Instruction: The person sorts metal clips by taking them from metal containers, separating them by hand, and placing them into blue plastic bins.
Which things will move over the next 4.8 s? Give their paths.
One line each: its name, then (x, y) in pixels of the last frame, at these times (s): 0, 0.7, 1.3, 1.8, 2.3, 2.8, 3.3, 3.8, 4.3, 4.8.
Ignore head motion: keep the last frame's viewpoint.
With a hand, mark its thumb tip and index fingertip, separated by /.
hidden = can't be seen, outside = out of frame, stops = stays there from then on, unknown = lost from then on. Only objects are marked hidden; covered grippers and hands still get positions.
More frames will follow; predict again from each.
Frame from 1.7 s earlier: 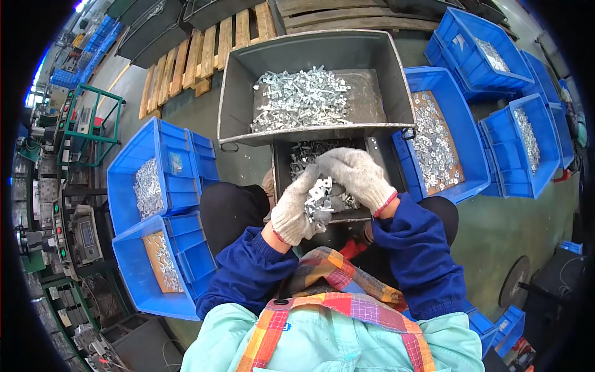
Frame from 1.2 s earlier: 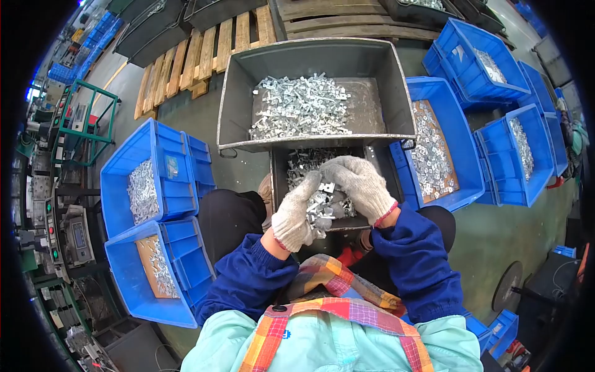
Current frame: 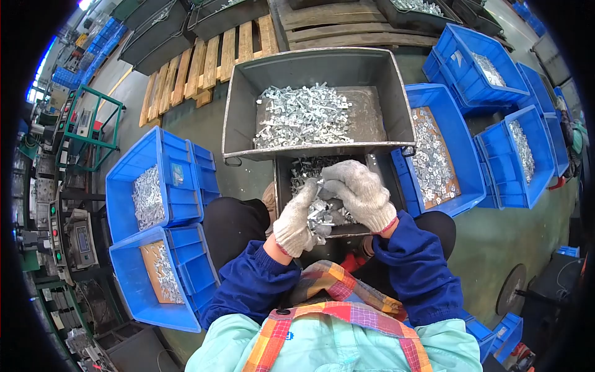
small silver metal clip: (322, 182) (325, 183) (328, 187) (326, 182) (359, 174) hidden hidden hidden hidden hidden
left hand: (310, 179)/(330, 188) (314, 185)/(325, 185) (321, 191)/(333, 189) (322, 189)/(333, 187) (305, 178)/(332, 186) (307, 181)/(331, 189) (316, 189)/(330, 188) (324, 192)/(333, 190) (322, 193)/(328, 186) (314, 184)/(327, 185)
right hand: (332, 185)/(328, 175) (333, 186)/(332, 176) (338, 183)/(333, 184) (334, 179)/(331, 180) (350, 153)/(340, 151) (330, 176)/(326, 174) (331, 174)/(326, 175) (330, 179)/(325, 184) (328, 179)/(321, 179) (336, 174)/(328, 173)

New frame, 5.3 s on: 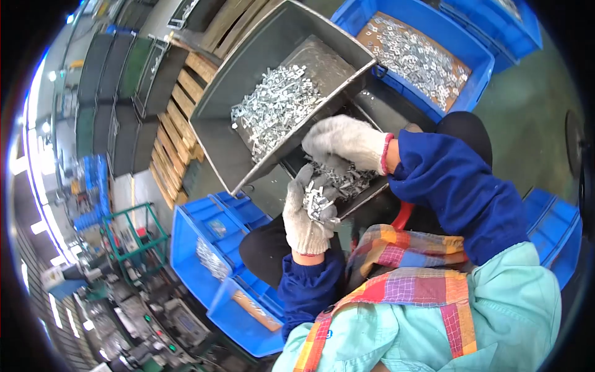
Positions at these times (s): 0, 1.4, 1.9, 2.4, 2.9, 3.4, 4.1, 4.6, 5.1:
handful of metal clips: (317, 203) (302, 204) (309, 198) (323, 205) (320, 206) (324, 204) (322, 201) (292, 195) (297, 191)
small silver metal clip: hidden hidden hidden (317, 172) (310, 169) (310, 169) (311, 156) hidden hidden
left hand: (291, 184)/(310, 168) (274, 190)/(287, 166) (279, 184)/(293, 163) (304, 183)/(323, 166) (306, 180)/(315, 160) (313, 179)/(322, 167) (301, 174)/(315, 166) (258, 189)/(267, 181) (270, 181)/(283, 174)
right hand: (309, 149)/(311, 153) (309, 179)/(305, 186) (309, 175)/(311, 182) (315, 157)/(309, 157) (316, 156)/(307, 155) (317, 158)/(310, 156) (320, 148)/(311, 148) (312, 176)/(311, 178) (310, 181)/(313, 181)

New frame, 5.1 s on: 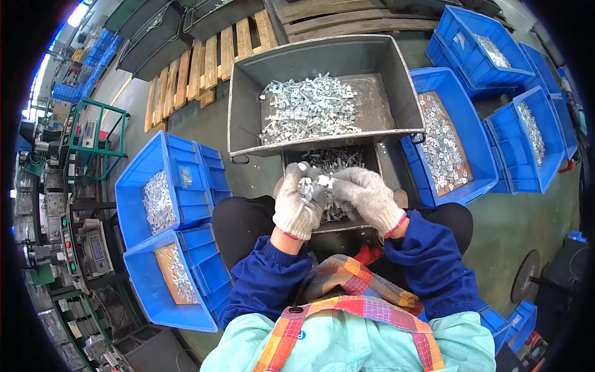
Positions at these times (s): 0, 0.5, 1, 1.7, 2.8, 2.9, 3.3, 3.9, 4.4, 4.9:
handful of metal clips: (306, 188) (329, 203) (327, 195) (332, 206) (332, 207) (332, 207) (333, 209) stops
small silver metal clip: (324, 180) (346, 174) hidden hidden hidden hidden hidden hidden hidden hidden
small silver metal clip: hidden hidden hidden (333, 189) (338, 188) (339, 186) (339, 176) (342, 177) (343, 178) (339, 181)
left hand: (289, 165)/(303, 166) (319, 175)/(334, 175) (308, 168)/(330, 167) (322, 174)/(341, 174) (324, 179)/(335, 178) (326, 179)/(337, 178) (335, 185)/(344, 174) (336, 187)/(345, 177) (339, 188)/(345, 180) (339, 188)/(346, 183)
right hand: (335, 187)/(331, 188) (351, 176)/(345, 184) (410, 143)/(400, 144) (342, 192)/(335, 182) (344, 195)/(338, 173) (344, 192)/(341, 173) (348, 184)/(345, 170) (352, 181)/(348, 169) unknown

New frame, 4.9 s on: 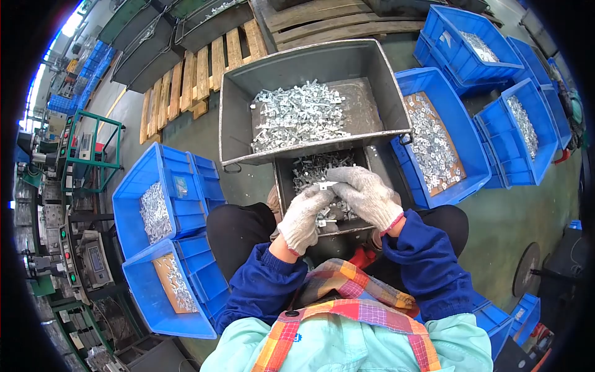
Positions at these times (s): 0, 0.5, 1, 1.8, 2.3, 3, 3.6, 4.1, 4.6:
handful of metal clips: (323, 217) (314, 201) (309, 197) (315, 209) (321, 213) (323, 216) (312, 193) (315, 200) (323, 217)
small silver metal clip: (326, 185) (373, 174) hidden hidden hidden hidden hidden hidden hidden
small silver metal clip: hidden hidden hidden (326, 179) (332, 185) (331, 190) (372, 191) hidden hidden
left hand: (326, 192)/(335, 187) (292, 176)/(315, 166) (290, 177)/(308, 170) (301, 177)/(326, 184) (319, 188)/(330, 186) (327, 190)/(335, 185) (284, 174)/(309, 164) (295, 178)/(316, 171) (320, 189)/(335, 194)
right hand: (337, 185)/(332, 170) (386, 150)/(368, 141) (337, 186)/(329, 179) (337, 187)/(333, 179) (341, 186)/(338, 170) (339, 193)/(328, 180) (365, 172)/(349, 165) (330, 197)/(325, 184) (334, 190)/(330, 180)

